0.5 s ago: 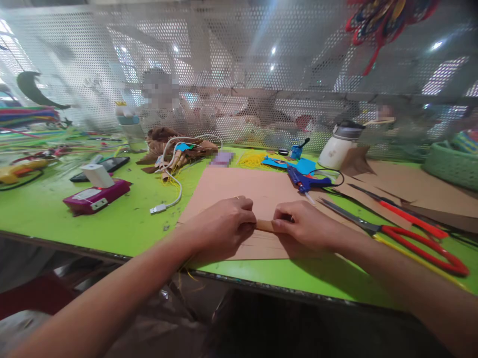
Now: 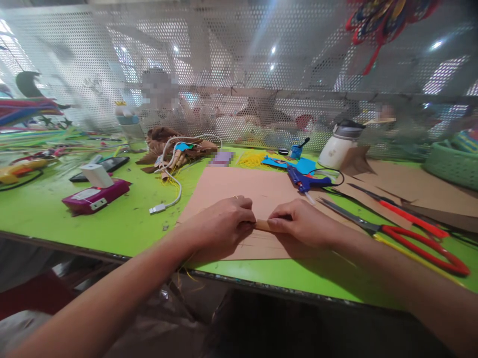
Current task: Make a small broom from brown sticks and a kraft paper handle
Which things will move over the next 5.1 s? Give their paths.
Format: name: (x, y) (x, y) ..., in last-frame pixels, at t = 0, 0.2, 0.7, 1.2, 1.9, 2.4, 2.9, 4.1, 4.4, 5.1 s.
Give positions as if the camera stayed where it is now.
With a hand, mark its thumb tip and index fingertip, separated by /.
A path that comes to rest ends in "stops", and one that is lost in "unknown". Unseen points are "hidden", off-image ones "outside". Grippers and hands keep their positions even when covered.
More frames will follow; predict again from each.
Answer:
bundle of brown sticks: (254, 225) hidden hidden hidden hidden hidden hidden hidden hidden (216, 208)
kraft paper handle strip: (263, 226) (263, 226) (268, 226) (284, 228) (271, 227) (271, 226) (272, 226) (262, 224) (262, 225) (266, 221)
left hand: (252, 225)/(251, 235) (253, 224)/(252, 236) (260, 228)/(259, 233) (262, 228)/(258, 233) (259, 227)/(258, 233) (260, 227)/(259, 232) (261, 226)/(262, 231) (259, 226)/(257, 233) (257, 225)/(259, 230) (270, 220)/(260, 224)
right hand: (271, 223)/(273, 234) (273, 224)/(273, 229) (274, 223)/(275, 226) (358, 219)/(354, 222) (286, 224)/(280, 227) (280, 230)/(271, 211) (285, 231)/(272, 211) (275, 228)/(274, 233) (271, 226)/(274, 234) (269, 222)/(269, 229)

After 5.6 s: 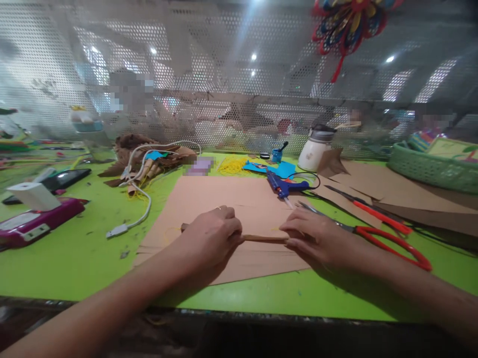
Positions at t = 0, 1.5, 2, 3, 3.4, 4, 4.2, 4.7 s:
kraft paper handle strip: (261, 239) (268, 231) (265, 231) (259, 236) (258, 235) (251, 235) stops
yellow string: hidden (179, 225) (178, 224) (169, 232) (167, 235) stops
right hand: (290, 242)/(283, 237) (323, 228)/(325, 238) (331, 245)/(338, 258) (281, 235)/(279, 244) (281, 232)/(279, 244) (258, 230)/(257, 237) stops

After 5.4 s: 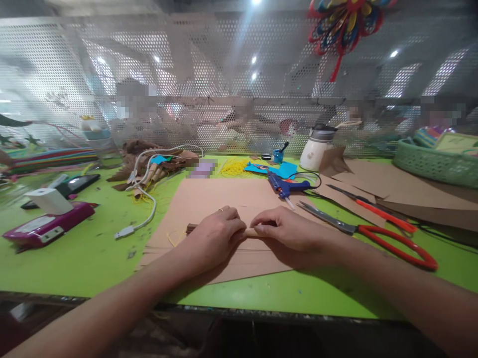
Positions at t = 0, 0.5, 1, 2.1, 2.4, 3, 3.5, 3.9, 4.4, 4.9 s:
kraft paper handle strip: (252, 233) (247, 232) (247, 233) (250, 233) (252, 232) (256, 232) (257, 231) (258, 232) (259, 232) (263, 231)
left hand: (248, 233)/(244, 238) (248, 234)/(246, 235) (249, 233)/(247, 235) (245, 234)/(241, 240) (246, 234)/(242, 240) (249, 234)/(253, 235) (248, 233)/(253, 232) (249, 233)/(253, 233) (247, 232)/(252, 232) (250, 230)/(257, 231)
right hand: (256, 230)/(251, 240) (252, 230)/(254, 240) (253, 231)/(255, 240) (252, 228)/(249, 233) (258, 231)/(252, 240) (265, 228)/(256, 236) (270, 226)/(271, 236) (271, 228)/(272, 238) (272, 227)/(268, 234) (280, 226)/(279, 233)

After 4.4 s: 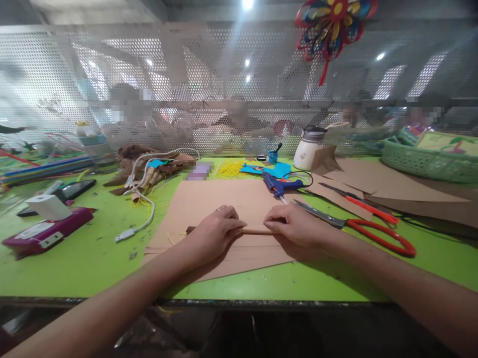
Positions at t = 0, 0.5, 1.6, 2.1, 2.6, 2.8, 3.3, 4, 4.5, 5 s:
bundle of brown sticks: (190, 230) (192, 229) (194, 226) (193, 226) (193, 224) (192, 223) (191, 224) (190, 224) (193, 216) (197, 214)
kraft paper handle strip: (255, 230) (259, 228) (259, 227) (254, 229) (256, 228) (256, 228) (257, 227) (260, 226) (262, 222) (262, 221)
yellow string: (169, 238) (170, 234) (173, 229) (170, 233) (174, 229) (175, 229) (173, 231) (176, 232) (184, 227) (189, 224)
left hand: (244, 230)/(249, 230) (246, 227)/(253, 229) (247, 225)/(253, 230) (242, 226)/(247, 226) (241, 224)/(243, 229) (241, 224)/(243, 230) (239, 223)/(241, 227) (243, 225)/(236, 236) (244, 221)/(241, 231) (243, 218)/(244, 224)
right hand: (268, 224)/(264, 231) (274, 223)/(274, 229) (274, 223)/(265, 227) (274, 233)/(267, 233) (275, 228)/(270, 232) (275, 228)/(270, 230) (276, 227)/(277, 228) (287, 228)/(283, 226) (285, 220)/(288, 231) (285, 215)/(286, 227)

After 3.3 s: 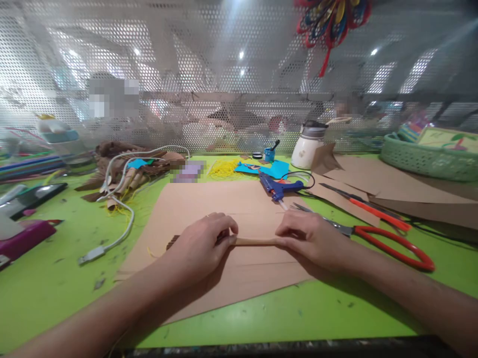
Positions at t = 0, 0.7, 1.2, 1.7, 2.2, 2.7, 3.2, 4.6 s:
bundle of brown sticks: (173, 242) (173, 241) (177, 231) (182, 227) (180, 228) (179, 230) (179, 228) (184, 223)
kraft paper handle strip: (255, 242) (258, 240) (260, 235) (259, 233) (256, 234) (254, 233) (256, 232) (255, 226)
yellow string: (150, 253) (154, 254) (164, 247) (172, 241) (171, 236) (169, 235) (167, 241) (172, 235)
left hand: (233, 236)/(236, 241) (237, 240)/(230, 252) (239, 237)/(235, 246) (237, 231)/(238, 236) (231, 231)/(231, 238) (231, 230)/(231, 238) (232, 232)/(234, 231) (232, 226)/(228, 235)
right hand: (277, 241)/(278, 242) (289, 242)/(284, 239) (287, 232)/(290, 244) (286, 226)/(288, 239) (284, 227)/(281, 233) (282, 233)/(285, 242) (280, 229)/(282, 240) (287, 224)/(281, 231)

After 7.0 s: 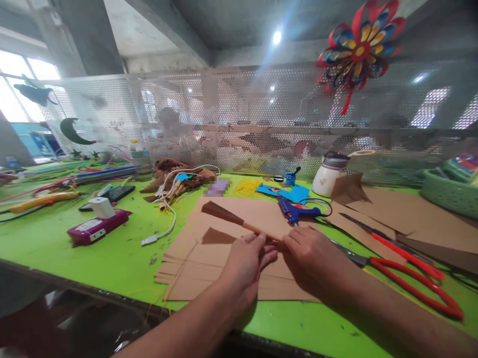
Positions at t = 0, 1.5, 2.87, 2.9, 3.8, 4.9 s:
bundle of brown sticks: (228, 216) (229, 196) (235, 191) (235, 192) (239, 190) (246, 167)
kraft paper handle strip: (271, 239) (271, 239) (274, 246) (274, 246) (274, 244) (257, 223)
yellow string: (161, 303) (164, 317) (162, 316) (162, 317) (166, 313) (232, 161)
left hand: (269, 235)/(274, 233) (267, 228)/(268, 231) (270, 233)/(268, 230) (270, 233)/(268, 230) (275, 236)/(272, 235) (261, 212)/(262, 210)
right hand: (291, 253)/(288, 258) (279, 261)/(277, 267) (276, 262)/(272, 266) (276, 262)/(272, 265) (275, 261)/(281, 276) (306, 214)/(295, 209)

